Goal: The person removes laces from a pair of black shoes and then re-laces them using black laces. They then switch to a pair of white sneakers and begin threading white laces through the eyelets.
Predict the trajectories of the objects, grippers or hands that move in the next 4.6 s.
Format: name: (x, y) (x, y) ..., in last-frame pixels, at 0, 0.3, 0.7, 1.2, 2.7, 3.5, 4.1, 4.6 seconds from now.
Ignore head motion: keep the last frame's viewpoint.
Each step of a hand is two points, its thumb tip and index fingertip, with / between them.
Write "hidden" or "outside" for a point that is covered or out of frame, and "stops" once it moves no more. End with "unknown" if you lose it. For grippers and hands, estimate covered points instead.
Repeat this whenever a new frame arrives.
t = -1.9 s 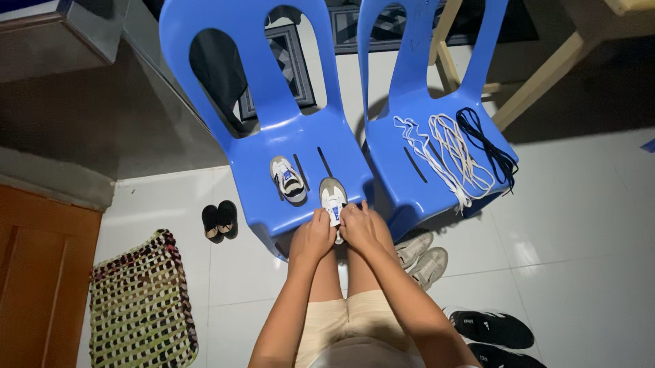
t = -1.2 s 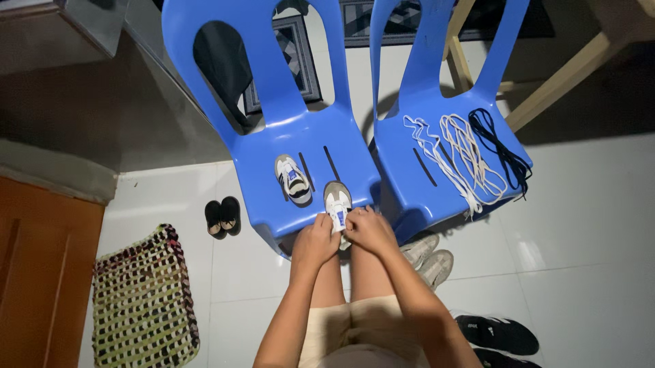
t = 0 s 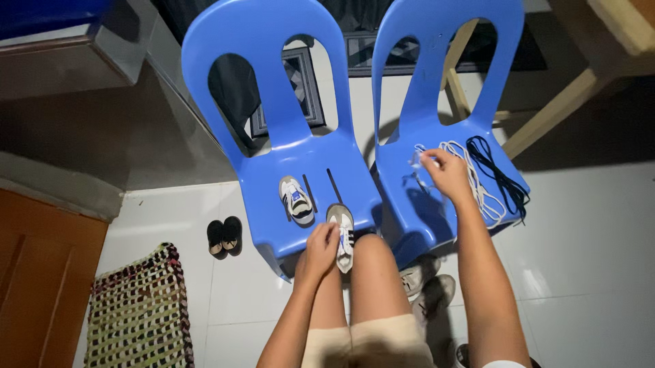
small white sneaker with black stripes: (343, 233) (341, 244) (341, 244) (341, 244) (344, 226) (346, 226) (347, 221) (347, 219)
white shoelace: (420, 169) (375, 224) (368, 225) (336, 241) (379, 175) (381, 175) stops
left hand: (338, 227)/(337, 222) (369, 209)/(369, 198) (320, 229)/(326, 237) (181, 305)/(190, 314) (332, 214)/(331, 211) (337, 211)/(334, 196) (337, 208)/(336, 202) (336, 206)/(335, 204)
right hand: (423, 159)/(427, 156) (377, 209)/(378, 202) (415, 198)/(414, 195) (458, 176)/(457, 177) (344, 227)/(347, 220) (344, 224)/(346, 218) stops

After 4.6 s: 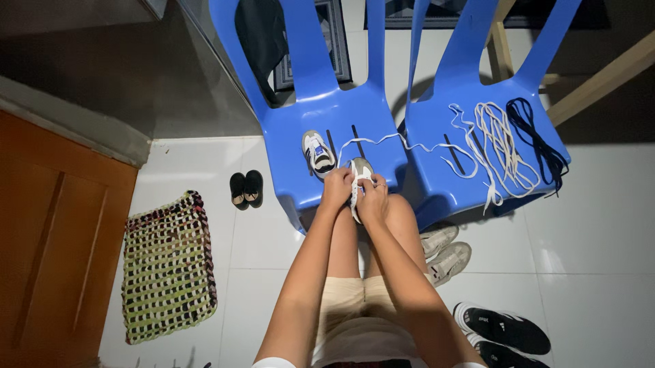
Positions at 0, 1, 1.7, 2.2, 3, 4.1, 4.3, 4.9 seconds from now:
white shoelace: (399, 136) (399, 137) (397, 162) (397, 165) (391, 164) (391, 163) (388, 162) (372, 181)
left hand: (351, 174)/(350, 172) (348, 182)/(348, 176) (347, 183)/(347, 177) (359, 190)/(359, 186) (363, 195)/(360, 190) (364, 193)/(362, 187) (360, 188)/(360, 189) (346, 239)/(343, 234)
right hand: (358, 191)/(360, 183) (362, 197)/(365, 196) (432, 170)/(435, 166) (425, 163)/(428, 163) (374, 180)/(369, 177) (369, 183)/(369, 184) (370, 185)/(366, 184) (365, 217)/(356, 211)

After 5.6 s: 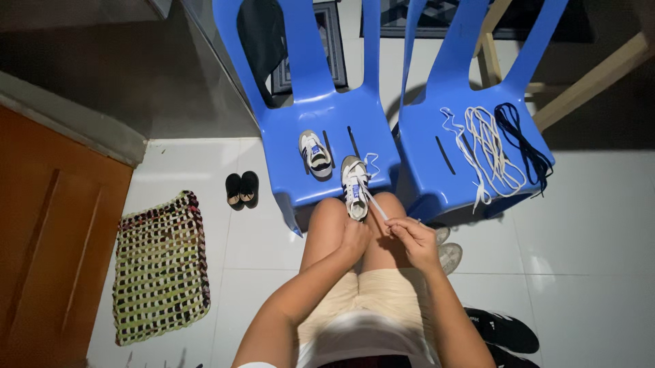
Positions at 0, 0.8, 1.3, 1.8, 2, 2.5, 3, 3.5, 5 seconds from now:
white shoelace: (369, 194) (362, 200) (364, 204) (366, 200) (358, 200) (352, 201) (350, 210) (353, 207) (379, 229)
left hand: (360, 234)/(359, 239) (357, 231)/(360, 227) (350, 225)/(349, 216) (348, 213)/(351, 220) (339, 205)/(344, 207) (310, 227)/(308, 230) (332, 226)/(334, 216) (345, 225)/(345, 221) (344, 158)/(349, 154)
right hand: (395, 227)/(389, 222) (386, 226)/(381, 220) (387, 224)/(384, 219) (387, 219)/(385, 215) (372, 215)/(374, 209) (369, 223)/(369, 218) (353, 236)/(353, 231) (359, 226)/(360, 218) (414, 282)/(407, 285)

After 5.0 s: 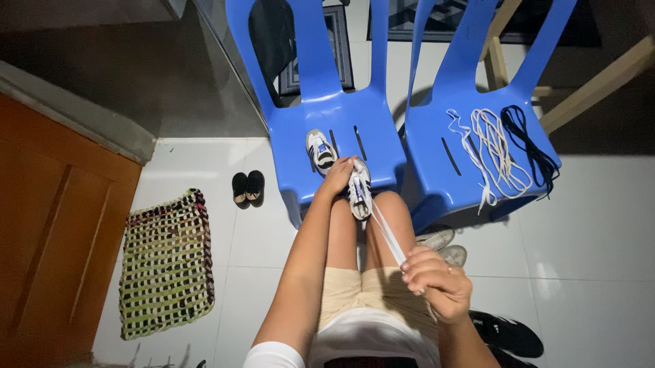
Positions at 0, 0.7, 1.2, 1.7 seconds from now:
white shoelace: (385, 229) (373, 247) (364, 252) (354, 255)
left hand: (350, 160)/(356, 156) (347, 177)/(348, 173) (357, 191)/(356, 200) (357, 194)/(361, 197)
right hand: (419, 283)/(412, 285) (399, 317)/(400, 320) (394, 339)/(400, 348) (366, 244)/(356, 246)

